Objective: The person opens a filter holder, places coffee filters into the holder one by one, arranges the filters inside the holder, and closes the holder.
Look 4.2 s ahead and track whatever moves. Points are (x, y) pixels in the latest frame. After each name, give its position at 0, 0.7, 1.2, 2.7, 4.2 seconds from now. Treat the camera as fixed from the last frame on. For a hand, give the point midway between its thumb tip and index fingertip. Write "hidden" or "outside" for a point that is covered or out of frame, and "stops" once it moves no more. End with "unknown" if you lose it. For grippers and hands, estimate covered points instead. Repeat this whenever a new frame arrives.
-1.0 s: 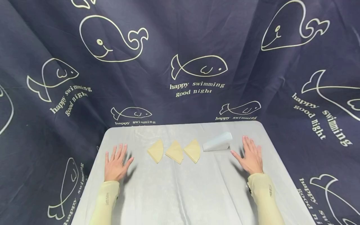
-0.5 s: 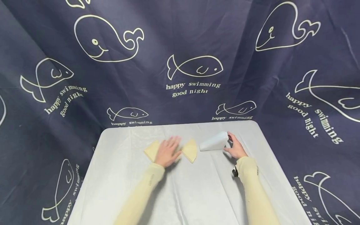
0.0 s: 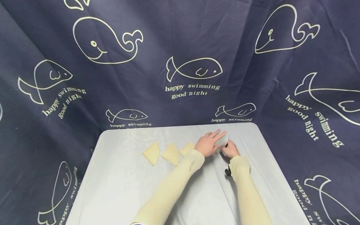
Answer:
white filter holder with clear lid: (222, 141) (221, 141) (219, 142) (213, 145) (212, 145)
left hand: (226, 139) (227, 138) (222, 136) (190, 139) (152, 152)

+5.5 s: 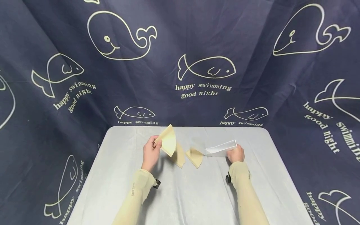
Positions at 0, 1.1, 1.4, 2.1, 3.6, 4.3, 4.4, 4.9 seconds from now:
white filter holder with clear lid: (220, 149) (231, 146) stops
tan paper coffee filter: (168, 140) (176, 141) (182, 143) (191, 140) (192, 141) (192, 145) (193, 143) (193, 140)
left hand: (164, 139) (173, 140) (179, 142) (185, 146) (188, 150) (188, 153) (188, 152) (190, 149)
right hand: (232, 148) (231, 124) (199, 131) (202, 133) (203, 135) (201, 138) (203, 136) (203, 135)

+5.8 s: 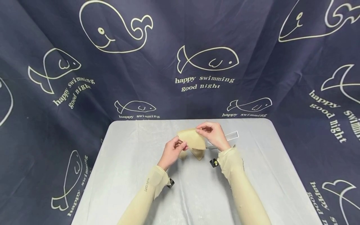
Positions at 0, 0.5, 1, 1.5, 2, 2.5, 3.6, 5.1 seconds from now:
white filter holder with clear lid: (231, 139) (231, 139) (231, 139) (231, 139) (231, 139) (231, 139) (223, 142) (226, 142)
tan paper coffee filter: (193, 138) (195, 130) (193, 135) (196, 136) (196, 132) (196, 131) (207, 132) (228, 137)
left hand: (190, 143) (190, 139) (190, 142) (193, 145) (194, 139) (191, 138) (202, 137) (221, 141)
right hand: (201, 129) (208, 125) (207, 126) (205, 130) (208, 129) (223, 126) (234, 141) (235, 141)

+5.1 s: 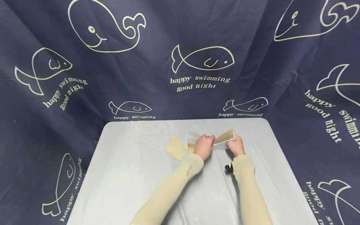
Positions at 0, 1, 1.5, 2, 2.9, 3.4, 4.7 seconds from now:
tan paper coffee filter: (175, 149) (175, 149) (175, 149) (175, 149) (175, 149) (176, 148) (178, 136)
left hand: (218, 142) (214, 145) (216, 143) (197, 129) (173, 150) (172, 148) (174, 135)
right hand: (231, 141) (231, 142) (231, 142) (232, 142) (232, 142) (232, 143) (243, 131)

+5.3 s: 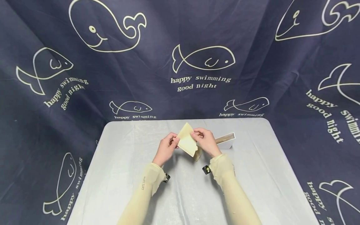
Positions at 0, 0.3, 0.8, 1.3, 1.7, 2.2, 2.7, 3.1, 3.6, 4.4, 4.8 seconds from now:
tan paper coffee filter: (187, 139) (191, 136) (188, 135) (189, 138) (193, 134) (191, 135) (191, 139) (191, 133) (192, 136) (191, 132) (193, 138)
left hand: (183, 139) (184, 140) (189, 142) (188, 143) (188, 142) (189, 145) (189, 145) (190, 143) (188, 144) (190, 142) (189, 145)
right hand: (195, 132) (198, 132) (197, 132) (200, 129) (204, 131) (201, 128) (201, 130) (204, 127) (206, 125) (201, 131) (202, 129)

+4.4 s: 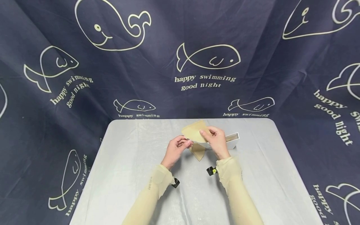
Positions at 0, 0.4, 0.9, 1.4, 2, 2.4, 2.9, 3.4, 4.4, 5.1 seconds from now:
tan paper coffee filter: (195, 132) (196, 137) (197, 137) (194, 137) (194, 140) (198, 132) (197, 136) (199, 135) (198, 134) (215, 134)
left hand: (193, 142) (192, 144) (192, 144) (195, 144) (193, 146) (196, 143) (194, 145) (193, 144) (194, 138) (210, 136)
right hand: (204, 130) (206, 128) (206, 132) (204, 132) (203, 134) (207, 129) (208, 128) (208, 131) (239, 129) (237, 139)

